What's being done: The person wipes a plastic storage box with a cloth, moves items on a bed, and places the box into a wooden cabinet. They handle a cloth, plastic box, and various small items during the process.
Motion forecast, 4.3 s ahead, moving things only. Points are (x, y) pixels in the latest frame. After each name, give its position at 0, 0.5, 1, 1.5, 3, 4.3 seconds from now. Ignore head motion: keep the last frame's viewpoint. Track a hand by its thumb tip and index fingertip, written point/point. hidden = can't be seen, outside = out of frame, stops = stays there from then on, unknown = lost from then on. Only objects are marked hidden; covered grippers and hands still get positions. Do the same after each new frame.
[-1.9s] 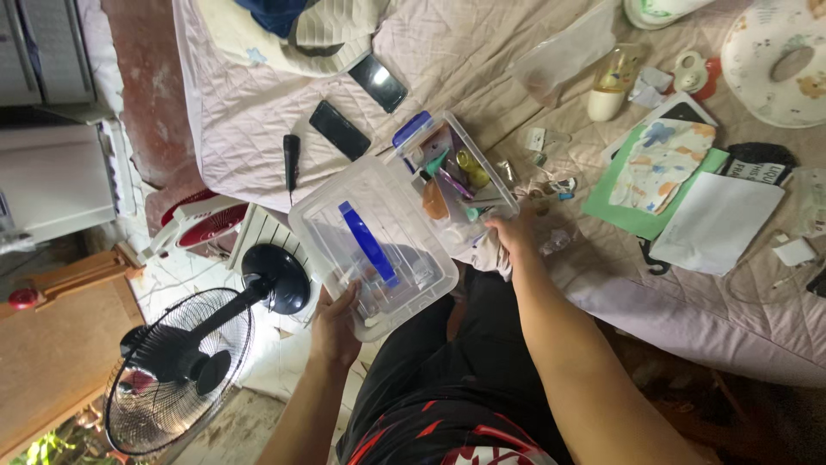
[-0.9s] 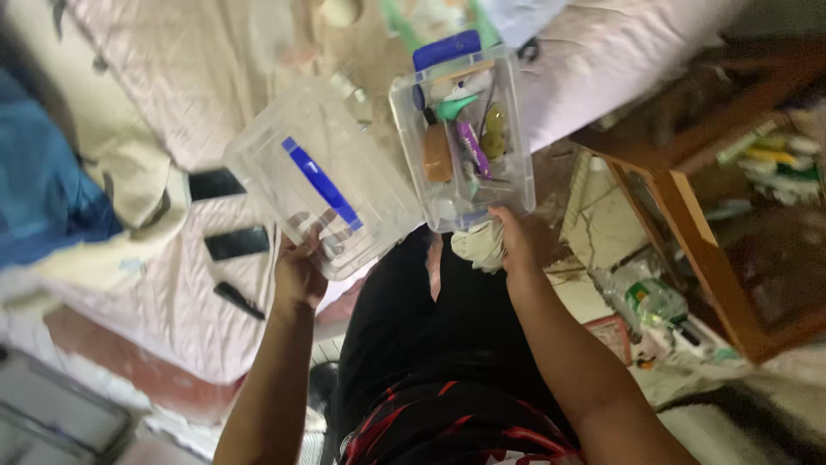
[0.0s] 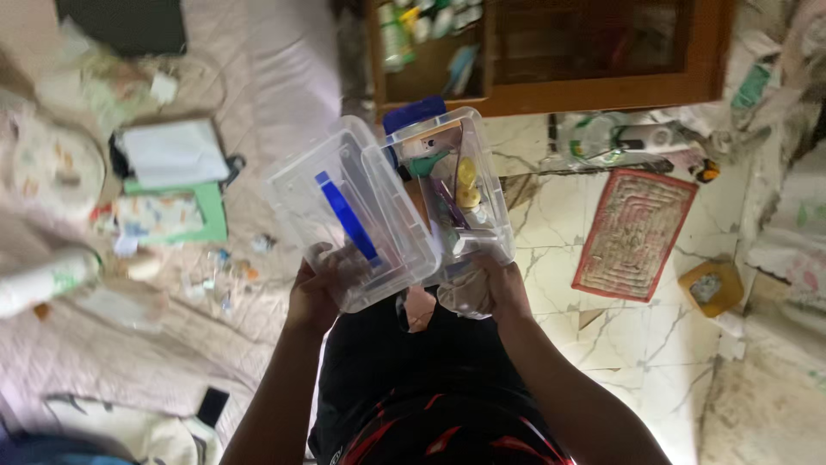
clear plastic lid with blue handle: (351, 214) (459, 122) outside outside outside hidden
clear plastic storage box with blue latches: (449, 191) (588, 127) (622, 61) (622, 54) outside outside
off-white cloth: (466, 291) (606, 216) (592, 108) (607, 68) outside outside
purple pouch: (449, 203) (588, 135) (614, 62) (616, 48) outside outside
left hand: (332, 263)/(328, 245) (436, 169)/(427, 140) outside outside outside outside
right hand: (479, 256)/(472, 244) (595, 208)/(585, 198) (613, 141)/(600, 136) (620, 115)/(606, 112) (706, 38)/(683, 41) outside

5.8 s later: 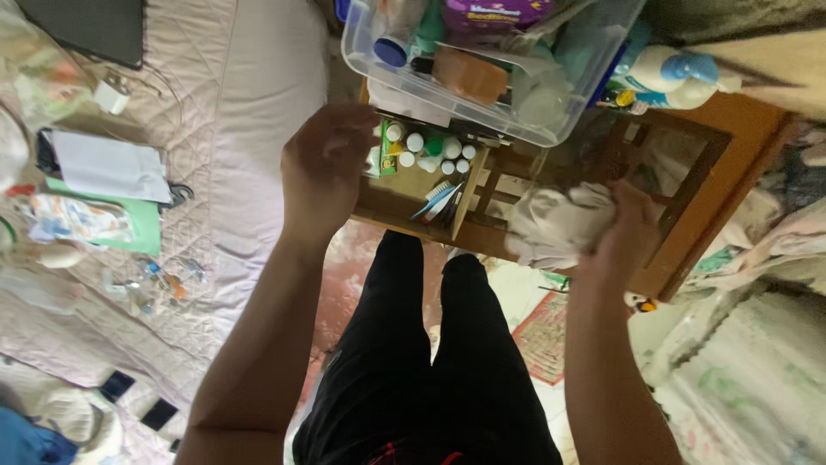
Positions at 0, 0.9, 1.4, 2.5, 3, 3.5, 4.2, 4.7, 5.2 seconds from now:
clear plastic storage box with blue latches: (484, 54) (484, 54) (484, 54) (484, 54) (484, 54) (484, 54) (484, 54) (494, 51) (482, 88)
off-white cloth: (560, 225) (542, 184) stops
baby bottle with teal cap: (558, 80) (540, 74) (552, 201) (650, 128) (660, 128) stops
purple pouch: (497, 15) (497, 15) (497, 15) (497, 15) (497, 15) (468, 9) outside (451, 28) (411, 111)
left hand: (365, 131)/(370, 112) (551, 83)/(518, 6) (506, 244)/(481, 176) (526, 110)/(548, 75) unknown
right hand: (623, 189)/(622, 190) (575, 247)/(582, 240) (567, 254)/(584, 217) (624, 139)/(670, 119) (601, 214)/(631, 198) (608, 132)/(629, 116) (608, 85)/(629, 69) (564, 102)/(592, 81) (553, 153)/(586, 117)

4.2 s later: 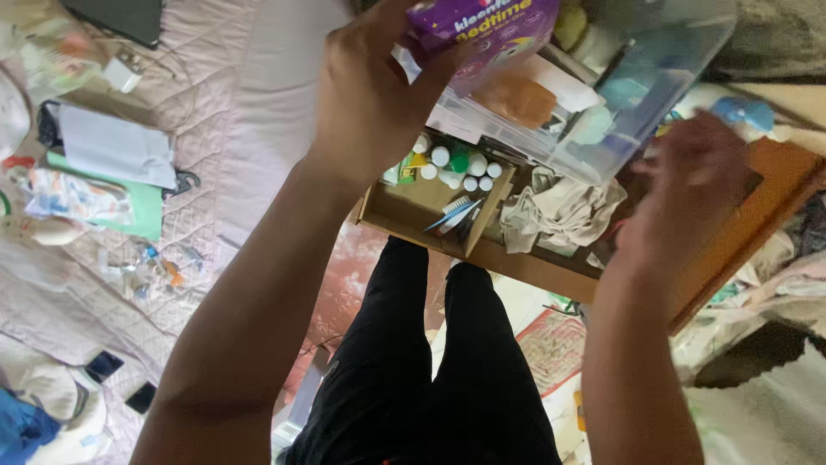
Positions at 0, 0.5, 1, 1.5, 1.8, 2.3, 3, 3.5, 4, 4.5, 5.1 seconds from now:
clear plastic storage box with blue latches: (568, 78) (548, 81) (534, 121) (343, 252) (205, 310) (139, 333) (145, 314) (98, 298) (58, 324) (25, 347) outside
purple pouch: (488, 32) (504, 54) (456, 133) (306, 293) (204, 348) (134, 347) (121, 302) (90, 285) (57, 267) stops
left hand: (466, 50)/(448, 20) (423, 41)/outside (368, 129)/(371, 77) (249, 321)/(225, 296) (194, 374)/(169, 359) (147, 384)/(136, 367) (135, 325)/(150, 334) (51, 320)/(102, 326) (3, 344)/(62, 344) outside/(39, 357) (18, 375)/(17, 360)
right hand: (665, 129)/(690, 114) (611, 138)/(644, 119) (600, 197)/(640, 163) (443, 281)/(457, 250) (285, 310)/(251, 275) (166, 313)/(147, 277) (108, 290)/(113, 261) (59, 260)/(72, 222) (22, 277)/(40, 230) (3, 287)/outside outside

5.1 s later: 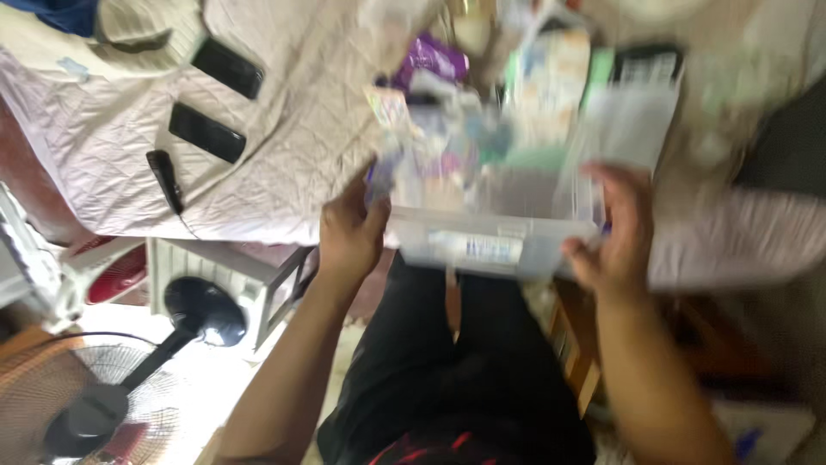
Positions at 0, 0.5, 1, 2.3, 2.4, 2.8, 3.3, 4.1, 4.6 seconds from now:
clear plastic storage box with blue latches: (488, 200) (520, 244) outside outside outside outside outside hidden outside
off-white cloth: outside outside outside (603, 444) (606, 451) outside outside outside outside
left hand: (381, 207)/(369, 165) (393, 214)/(364, 181) outside/(765, 415) outside outside outside outside unknown
right hand: (551, 231)/(581, 171) (637, 286)/(720, 259) outside outside outside outside outside outside outside

